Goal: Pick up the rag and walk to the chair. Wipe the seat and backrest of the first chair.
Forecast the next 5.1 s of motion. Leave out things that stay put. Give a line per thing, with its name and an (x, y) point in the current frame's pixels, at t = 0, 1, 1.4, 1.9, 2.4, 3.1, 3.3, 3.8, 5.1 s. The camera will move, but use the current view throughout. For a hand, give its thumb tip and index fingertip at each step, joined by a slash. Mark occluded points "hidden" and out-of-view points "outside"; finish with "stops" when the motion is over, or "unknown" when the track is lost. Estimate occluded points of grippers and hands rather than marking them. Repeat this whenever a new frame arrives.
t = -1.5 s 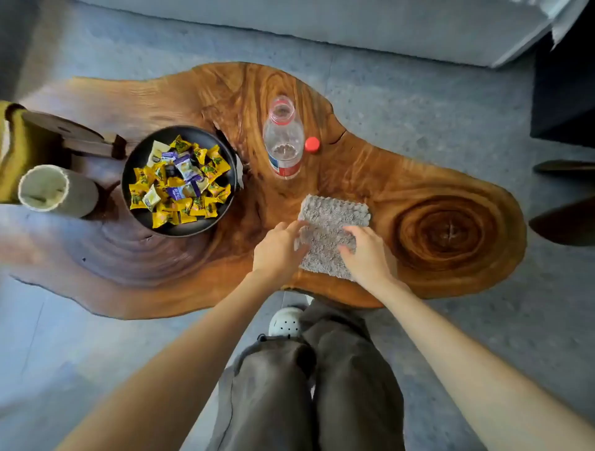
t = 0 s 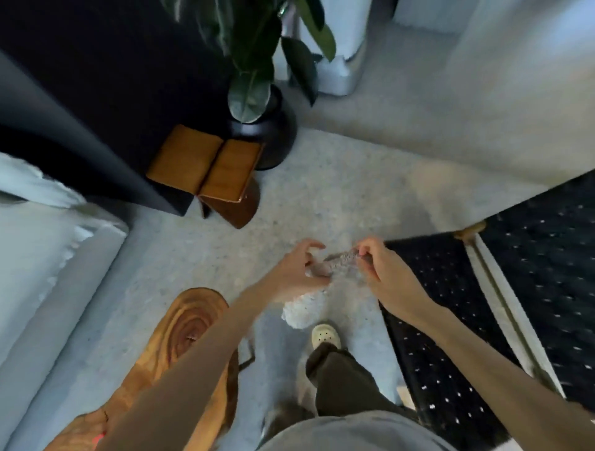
gray textured rag: (316, 284) (442, 123) (478, 133) (527, 144) (509, 174) (445, 246) (440, 259) (436, 274) (454, 239)
left hand: (331, 281)/(327, 252) (422, 111)/(431, 105) (486, 116)/(505, 110) (551, 135)/(559, 138) (564, 179)/(557, 187) (470, 241)/(466, 245) (469, 263)/(473, 266) (448, 262)/(457, 275) (453, 239)/(456, 248)
right hand: (356, 257)/(360, 259) (463, 139)/(470, 134) (471, 165)/(484, 151) (494, 150)/(514, 151) (483, 194)/(497, 193) (415, 244)/(420, 242) (426, 270)/(425, 268) (444, 260)/(452, 274) (461, 235)/(466, 254)

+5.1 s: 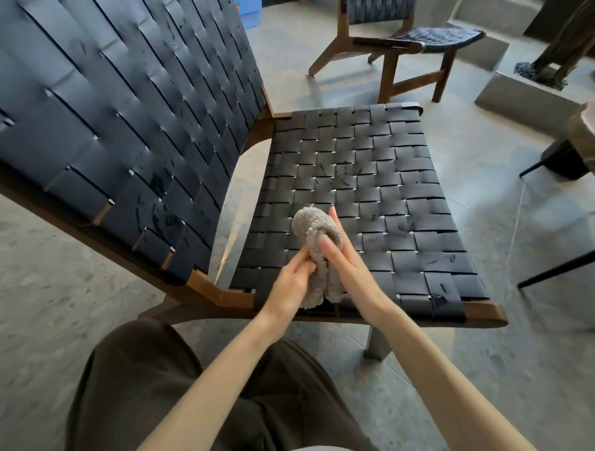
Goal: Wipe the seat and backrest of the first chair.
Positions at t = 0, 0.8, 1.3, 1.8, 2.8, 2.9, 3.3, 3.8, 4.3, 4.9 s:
gray textured rag: (318, 253) (289, 273) (298, 275) (303, 276) (277, 265) (292, 270) (358, 272) (468, 286) (461, 283) (454, 293)
left hand: (315, 257)/(325, 236) (229, 340)/(237, 307) (231, 338)/(238, 307) (232, 321)/(239, 295) (228, 329)/(237, 303) (231, 330)/(237, 305) (279, 290)/(282, 264) (285, 289)/(283, 278) (287, 285)/(288, 265) (283, 284)/(289, 264)
right hand: (316, 243)/(324, 211) (240, 288)/(258, 249) (265, 277)/(260, 254) (279, 289)/(268, 264) (250, 281)/(238, 266) (268, 288)/(256, 269) (328, 278)/(324, 266) (434, 287)/(432, 269) (433, 289)/(431, 268) (424, 303)/(425, 289)

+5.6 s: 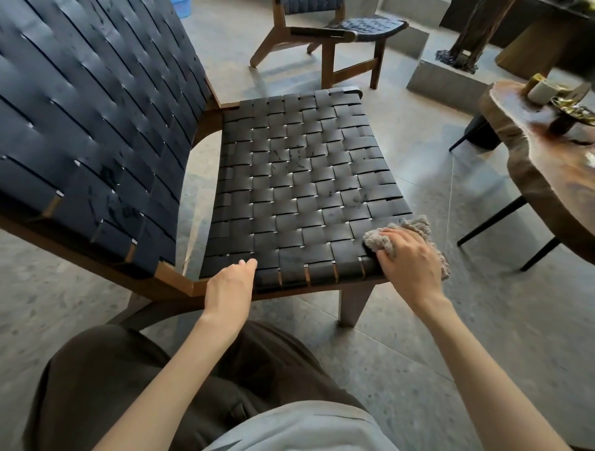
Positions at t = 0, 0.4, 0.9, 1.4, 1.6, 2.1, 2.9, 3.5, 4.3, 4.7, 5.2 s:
gray textured rag: (407, 244) (324, 241) (301, 233) (370, 205) (322, 217) (315, 212) (343, 197) (317, 195) (325, 197) (318, 204) (336, 204)
left hand: (240, 275)/(251, 253) (244, 278)/(252, 253) (268, 265)/(263, 244) (277, 249)/(274, 229) (276, 247)/(274, 229) stops
right hand: (381, 254)/(382, 240) (303, 255)/(298, 238) (279, 243)/(271, 230) (347, 207)/(342, 199) (298, 230)/(291, 210) (299, 222)/(290, 211) (322, 201)/(317, 194) (298, 199)/(291, 189) (312, 205)/(302, 189) (302, 214)/(294, 200) (322, 215)/(311, 207)

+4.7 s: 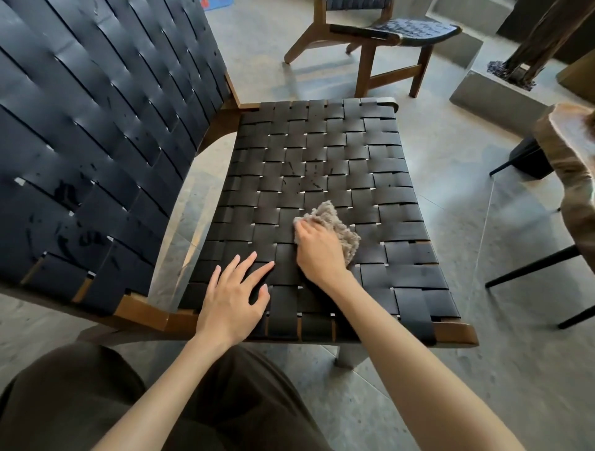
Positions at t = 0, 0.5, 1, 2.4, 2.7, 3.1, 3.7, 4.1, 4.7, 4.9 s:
gray textured rag: (327, 234) (349, 238) (390, 235) (245, 259) (251, 304) (241, 291) (231, 287) (273, 288) (277, 288) (283, 286)
left hand: (265, 285)/(270, 259) (265, 284)/(271, 259) (263, 282)/(270, 258) (177, 357)/(185, 322) (175, 353)/(184, 319) (176, 352)/(183, 318) (176, 350)/(183, 318) (179, 350)/(183, 315) (178, 349)/(184, 314) (184, 335)/(188, 303)
right hand: (307, 244)/(301, 226) (330, 249)/(319, 236) (365, 241)/(356, 225) (214, 278)/(202, 260) (226, 330)/(202, 316) (209, 315)/(192, 294) (193, 314)/(181, 286) (253, 286)/(242, 283) (258, 304)/(239, 297) (261, 282)/(246, 274)

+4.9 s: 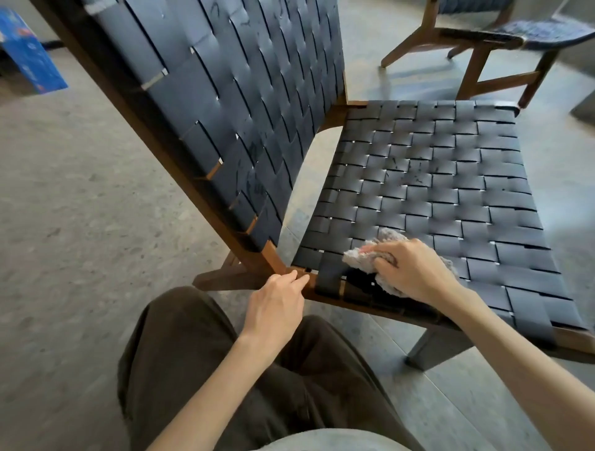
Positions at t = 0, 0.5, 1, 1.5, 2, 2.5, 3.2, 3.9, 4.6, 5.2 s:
gray textured rag: (395, 260) (342, 221) (409, 176) (395, 162) (360, 159) (361, 154) (358, 158) (371, 170) (439, 186) (438, 182)
left hand: (305, 284)/(308, 260) (310, 246)/(313, 232) (348, 210)/(340, 189) (340, 210)/(336, 197) (336, 209)/(324, 201) (334, 213)/(324, 203) (333, 208)/(324, 202) stops
right hand: (376, 253)/(360, 245) (311, 225)/(304, 211) (389, 168)/(391, 155) (377, 157)/(377, 143) (345, 162)/(337, 153) (344, 152)/(342, 159) (339, 158)/(340, 161) (337, 166)/(339, 153) (413, 174)/(416, 162) (411, 171)/(417, 162)

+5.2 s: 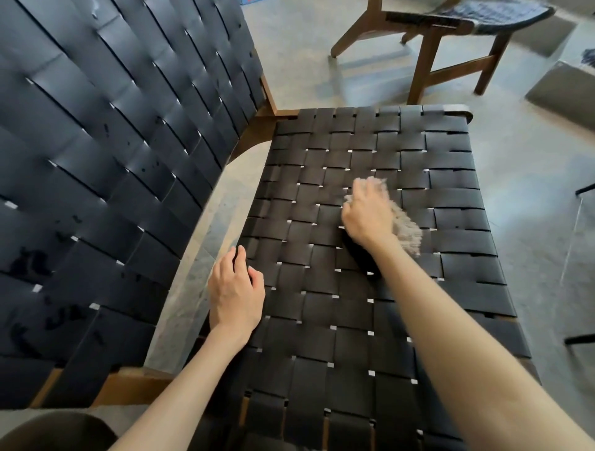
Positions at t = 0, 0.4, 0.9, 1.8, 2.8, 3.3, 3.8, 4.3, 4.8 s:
gray textured rag: (382, 216) (330, 250) (328, 254) (381, 276) (328, 288) (461, 232) (429, 220) (390, 208) (436, 194)
left hand: (252, 268)/(240, 249) (249, 268)/(238, 246) (317, 266)/(298, 232) (378, 281)/(372, 232) (267, 260)/(279, 233) (319, 247)/(318, 220) (316, 248)/(317, 223) (309, 248)/(313, 224) (308, 246)/(308, 223)
right hand: (348, 204)/(356, 190) (294, 251)/(310, 199) (343, 292)/(352, 241) (449, 241)/(469, 163) (312, 305)/(313, 281) (436, 228)/(442, 200) (403, 227)/(401, 191) (373, 214)/(368, 189) (415, 199)/(410, 168)

